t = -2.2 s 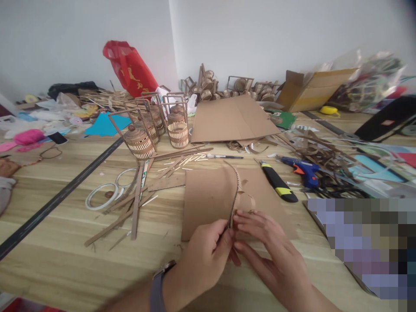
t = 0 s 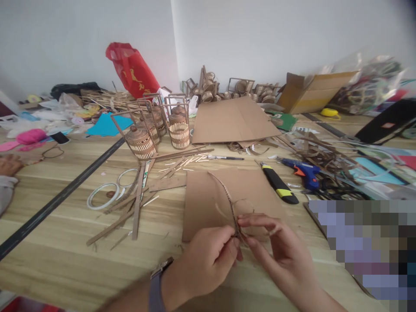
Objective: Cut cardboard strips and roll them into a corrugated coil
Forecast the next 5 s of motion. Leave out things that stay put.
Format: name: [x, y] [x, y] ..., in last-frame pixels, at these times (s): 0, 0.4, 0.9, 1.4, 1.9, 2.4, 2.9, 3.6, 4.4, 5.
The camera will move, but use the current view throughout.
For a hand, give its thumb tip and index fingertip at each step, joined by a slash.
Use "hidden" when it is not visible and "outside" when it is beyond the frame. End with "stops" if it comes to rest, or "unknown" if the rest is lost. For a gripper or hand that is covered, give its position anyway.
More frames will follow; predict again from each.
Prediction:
curled brown paper liner strip: [244, 210] [245, 215] [245, 214] [244, 211] [250, 222] [249, 216] [249, 214] [246, 211] [244, 214] hidden
left hand: [237, 239]/[235, 261] [233, 236]/[229, 255] [232, 236]/[228, 253] [246, 243]/[239, 245] [245, 251]/[246, 253] [249, 247]/[246, 238] [252, 248]/[240, 235] [247, 234]/[242, 252] [233, 240]/[234, 255] [230, 248]/[234, 258]
right hand: [249, 235]/[247, 223] [254, 242]/[245, 245] [252, 239]/[243, 242] [247, 235]/[240, 238] [266, 222]/[260, 225] [243, 237]/[241, 237] [248, 230]/[238, 230] [245, 230]/[237, 233] [243, 229]/[238, 236] [240, 239]/[235, 248]

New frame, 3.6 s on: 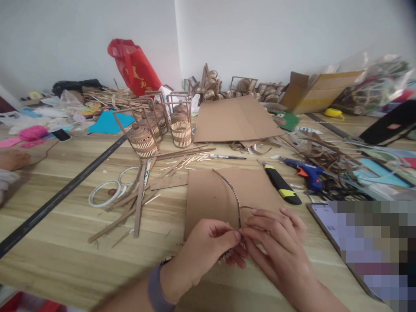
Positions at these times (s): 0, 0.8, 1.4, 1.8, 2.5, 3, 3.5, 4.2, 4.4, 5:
corrugated cardboard strip: [240, 217] [241, 215] [241, 213] [244, 206] [236, 207] [241, 206] [237, 211] [245, 218] [246, 218] [253, 218]
curled brown paper liner strip: [250, 211] [247, 213] hidden hidden [245, 219] [244, 216] [246, 208] [258, 217] [260, 219] [265, 218]
left hand: [250, 235]/[245, 251] [235, 240]/[237, 255] [232, 247]/[237, 257] [237, 239]/[237, 251] [239, 220]/[237, 233] [242, 223]/[246, 240] [235, 236]/[235, 253] [242, 251]/[242, 266] [245, 253]/[243, 270] [253, 252]/[243, 261]
right hand: [248, 230]/[240, 233] [246, 229]/[240, 236] [243, 239]/[237, 248] [246, 233]/[244, 242] [244, 235]/[248, 221] [245, 234]/[238, 219] [246, 234]/[236, 224] [256, 249]/[248, 244] [259, 250]/[253, 249] [260, 237]/[256, 241]

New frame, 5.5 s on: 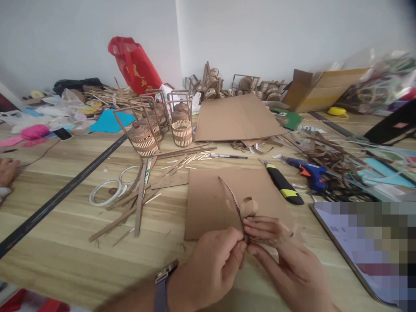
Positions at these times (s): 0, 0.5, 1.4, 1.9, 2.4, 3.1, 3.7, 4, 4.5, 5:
corrugated cardboard strip: [240, 217] [242, 217] [237, 218] [239, 224] [243, 213] [234, 211] [228, 211] [219, 211] [222, 217] [221, 216]
curled brown paper liner strip: [250, 208] [252, 210] [247, 211] [247, 214] [254, 210] [255, 216] [252, 217] [250, 215] [250, 220] [249, 220]
left hand: [244, 242]/[238, 263] [251, 251]/[248, 266] [247, 246]/[238, 264] [251, 253]/[247, 272] [248, 244]/[242, 266] [246, 234]/[241, 245] [246, 235]/[240, 237] [237, 225]/[236, 225] [239, 232]/[239, 234] [239, 232]/[239, 234]
right hand: [250, 241]/[244, 234] [259, 239]/[255, 242] [250, 245]/[245, 239] [258, 243]/[256, 246] [257, 240]/[254, 237] [262, 235]/[256, 228] [246, 229]/[247, 241] [245, 232]/[241, 236] [248, 235]/[244, 246] [246, 233]/[248, 248]

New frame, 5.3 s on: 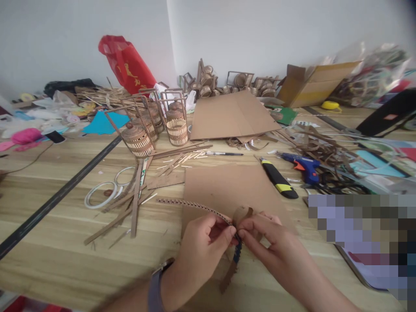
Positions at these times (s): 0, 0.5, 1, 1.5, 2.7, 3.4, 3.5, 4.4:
corrugated cardboard strip: [216, 212] [217, 214] [215, 212] [213, 214] [197, 246] [206, 271] [206, 271] [203, 222]
curled brown paper liner strip: [243, 215] [244, 216] [243, 214] [244, 215] [247, 214] [254, 215] [257, 214] [242, 184]
left hand: [234, 227]/[235, 229] [234, 229]/[236, 230] [231, 224]/[234, 226] [234, 231]/[237, 228] [231, 233]/[240, 246] [243, 247]/[248, 263] [244, 247]/[250, 264] [217, 225]/[217, 238]
right hand: [240, 228]/[240, 242] [244, 229]/[244, 242] [241, 228]/[238, 240] [243, 228]/[244, 242] [249, 236]/[243, 238] [252, 231]/[251, 239] [256, 229]/[254, 237] [267, 197]/[260, 186]

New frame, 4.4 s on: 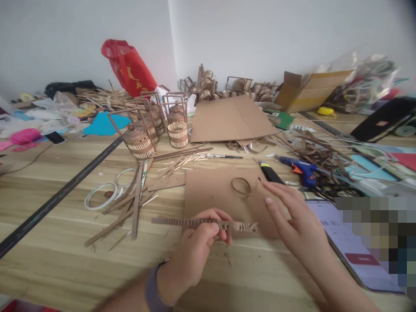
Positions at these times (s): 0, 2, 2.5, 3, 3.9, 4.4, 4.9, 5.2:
corrugated cardboard strip: [205, 224] hidden [202, 206] [241, 268] [211, 247] [221, 246] stops

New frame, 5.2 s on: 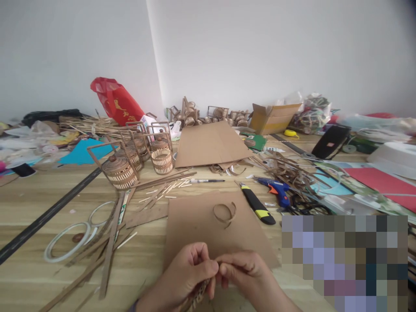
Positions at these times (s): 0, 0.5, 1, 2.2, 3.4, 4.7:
corrugated cardboard strip: [200, 293] [200, 294] [199, 290] [197, 295] [209, 296] [206, 305]
left hand: [222, 261]/[207, 269] [222, 260]/[207, 270] [219, 253]/[213, 264] [214, 254]/[211, 261] [222, 263]/[215, 267] [225, 266]/[215, 280]
right hand: [214, 264]/[207, 283] [214, 269]/[214, 279] [217, 262]/[227, 269] [216, 256]/[204, 255] [216, 259]/[211, 271] [213, 281]/[225, 278]

